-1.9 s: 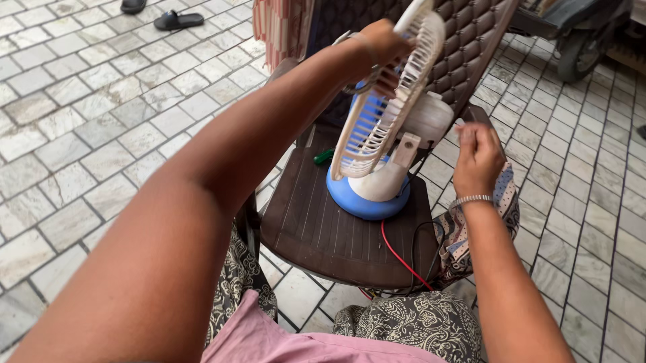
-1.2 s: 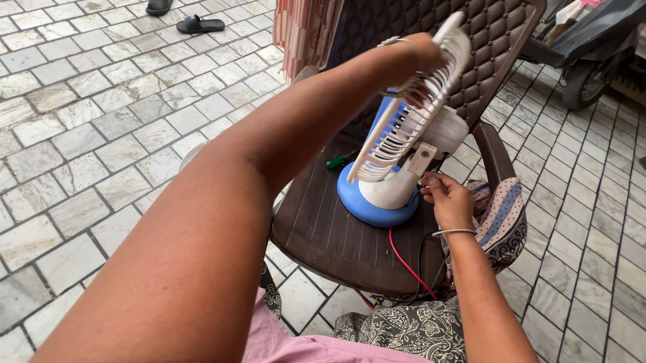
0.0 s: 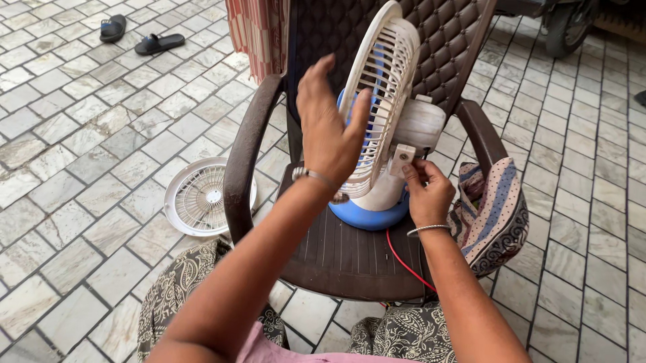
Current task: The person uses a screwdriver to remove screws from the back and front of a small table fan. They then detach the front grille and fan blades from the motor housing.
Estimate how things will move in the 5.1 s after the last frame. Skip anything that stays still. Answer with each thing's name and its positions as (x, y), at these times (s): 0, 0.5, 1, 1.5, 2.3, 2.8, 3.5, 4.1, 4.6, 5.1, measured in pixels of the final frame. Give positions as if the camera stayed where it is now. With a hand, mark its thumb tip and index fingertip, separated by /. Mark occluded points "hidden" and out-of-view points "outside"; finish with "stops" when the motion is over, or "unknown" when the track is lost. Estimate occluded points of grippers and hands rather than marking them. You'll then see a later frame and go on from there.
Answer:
white and blue table fan: (384, 131) (381, 137) (381, 137) (381, 137) (395, 126) (413, 137) (382, 139) (375, 152) stops
green-handled screwdriver: (305, 166) (314, 165) (320, 201) (327, 239) (401, 254) (365, 252) (394, 265) (419, 243) (406, 239) (405, 231)
left hand: (365, 90)/(328, 55) (307, 163)/(305, 158) (327, 182)/(323, 176) (332, 241)/(331, 248) (375, 157)/(371, 157) (461, 94)/(444, 107) (381, 135)/(372, 152) (365, 202)/(357, 189) (438, 79)/(442, 37) (401, 95)/(402, 66)
right hand: (406, 164)/(410, 163) (390, 207)/(392, 205) (354, 247)/(354, 239) (352, 240)/(344, 237) (398, 259)/(403, 255) (371, 254)/(368, 247) (379, 272)/(383, 274) (419, 253)/(409, 244) (412, 235)/(393, 230) (411, 225)/(394, 217)

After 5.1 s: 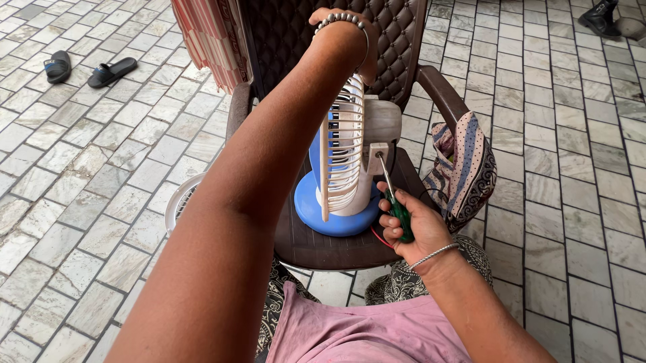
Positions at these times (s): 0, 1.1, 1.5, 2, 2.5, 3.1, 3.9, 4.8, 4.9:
white and blue table fan: (350, 136) (346, 109) (347, 100) (347, 102) (348, 136) (352, 132) stops
green-handled screwdriver: (394, 200) (394, 192) (398, 193) (393, 194) (400, 216) (394, 204) (395, 204) (400, 191) (400, 196)
left hand: (360, 80)/(354, 52) (396, 129)/(391, 110) (395, 130)/(392, 113) (401, 124)/(402, 105) (301, 119)/(277, 106) (334, 153)/(331, 169) (335, 156)/(334, 168) (340, 157)/(341, 167) (339, 157)/(342, 166)
right hand: (398, 193)/(381, 189) (399, 196)/(393, 187) (398, 198)/(394, 187) (391, 192)/(392, 189) (414, 226)/(395, 229) (405, 216)/(391, 222) (404, 218)/(394, 223) (404, 217)/(415, 198) (403, 209)/(409, 204)

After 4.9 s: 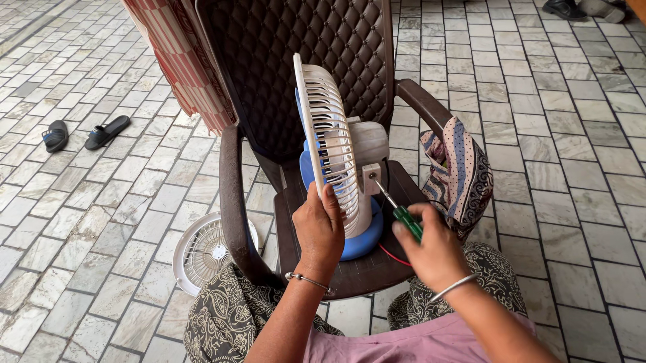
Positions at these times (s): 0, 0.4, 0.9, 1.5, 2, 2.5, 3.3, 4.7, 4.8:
green-handled screwdriver: (398, 210) (391, 214) (392, 216) (393, 213) (391, 213) (391, 212) (393, 215) (380, 222) (378, 222)
left hand: (329, 185)/(335, 192) (330, 185)/(336, 194) (330, 185)/(336, 193) (331, 184)/(335, 194) (332, 183)/(336, 195) (332, 185)/(336, 193) (334, 184)/(336, 192) (389, 235)/(372, 230) (385, 234)/(370, 229)
right hand: (403, 222)/(408, 216) (396, 224)/(395, 231) (404, 225)/(384, 230) (402, 221)/(384, 226) (400, 221)/(382, 226) (400, 220)/(384, 224) (397, 214)/(393, 226) (393, 206)/(388, 208) (395, 176)/(396, 176)

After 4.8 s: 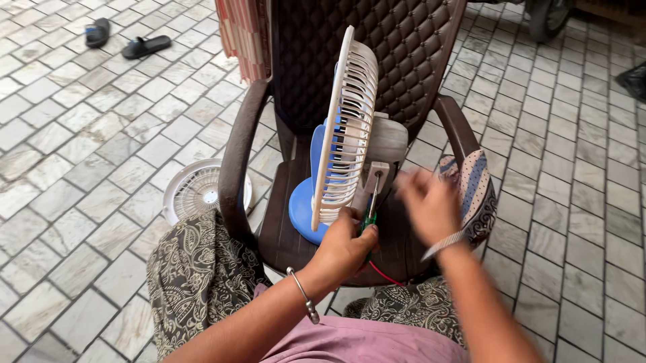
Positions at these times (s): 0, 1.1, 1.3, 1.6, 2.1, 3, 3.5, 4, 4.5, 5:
white and blue table fan: (354, 146) (346, 122) stops
green-handled screwdriver: (370, 216) (301, 165) (304, 171) (310, 171) (315, 169) (313, 169) (313, 170) (316, 172) (317, 180) (320, 171)
left hand: (373, 229)/(360, 221) (298, 173)/(284, 174) (306, 186)/(295, 165) (301, 176)/(299, 166) (298, 182)/(305, 172) (295, 184)/(305, 171) (296, 184)/(305, 171) (301, 187)/(308, 176) (314, 183)/(306, 190) (318, 169)/(312, 178)
right hand: (402, 180)/(404, 180) (368, 149)/(379, 110) (352, 177)/(371, 119) (351, 176)/(371, 122) (353, 176)/(372, 123) (353, 178)/(373, 124) (353, 179)/(373, 125) (352, 179)/(371, 124) (351, 178)/(370, 129) (349, 173)/(363, 140)

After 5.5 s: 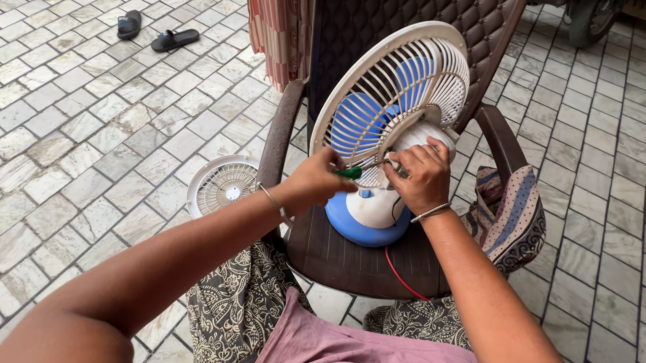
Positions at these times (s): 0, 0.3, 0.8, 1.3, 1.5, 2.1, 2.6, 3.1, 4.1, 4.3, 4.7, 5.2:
left hand: (353, 188)/(341, 171) (349, 183)/(334, 175) (344, 193)/(330, 185) (337, 191)/(336, 177) (338, 191)/(337, 177) (330, 196)/(340, 181) (346, 184)/(340, 196) (349, 190)/(339, 179) (349, 186)/(344, 190) (353, 186)/(350, 192) (342, 190)/(345, 181) (342, 197)/(344, 187)
right hand: (382, 165)/(392, 158) (377, 175)/(394, 160) (376, 180)/(394, 160) (376, 179)/(393, 161) (376, 179)/(393, 161) (378, 177)/(393, 159) (381, 177)/(394, 161) (384, 174)/(396, 160) (381, 170)/(397, 161) stops

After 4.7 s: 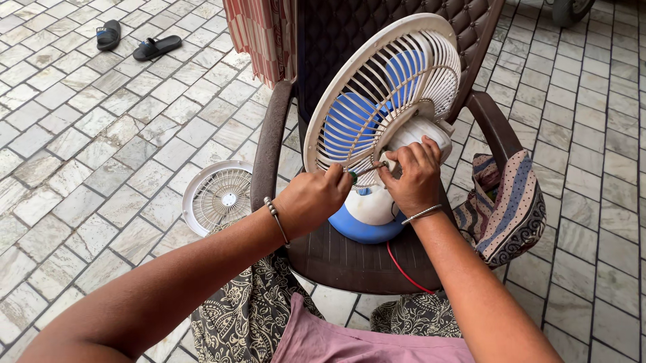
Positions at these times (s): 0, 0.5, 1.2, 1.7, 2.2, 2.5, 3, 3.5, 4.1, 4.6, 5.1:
white and blue table fan: (382, 126) (382, 123) (382, 122) (379, 125) (381, 122) (381, 123) (380, 123) (374, 128) (399, 117) (404, 118) (408, 120)
green-handled screwdriver: (352, 177) (351, 183) (349, 182) (342, 186) (345, 184) (344, 185) (334, 177) (356, 168) (350, 154) (356, 153) (361, 154)
left hand: (336, 190)/(338, 181) (337, 198)/(338, 187) (336, 196)/(336, 186) (342, 181)/(338, 194) (350, 190)/(339, 203) (348, 197)/(337, 176) (332, 186)/(318, 182) (372, 187)/(355, 167) (374, 174)/(363, 157) (378, 172)/(367, 154) (376, 172)/(370, 149)
right hand: (379, 163)/(392, 158) (375, 164)/(391, 159) (376, 165)/(389, 158) (376, 166)/(389, 158) (374, 163)/(389, 156) (375, 162)/(389, 158) (372, 179)/(387, 154) (405, 147)/(419, 111) (393, 167)/(428, 120) (395, 167)/(432, 125) (398, 166)/(434, 125)

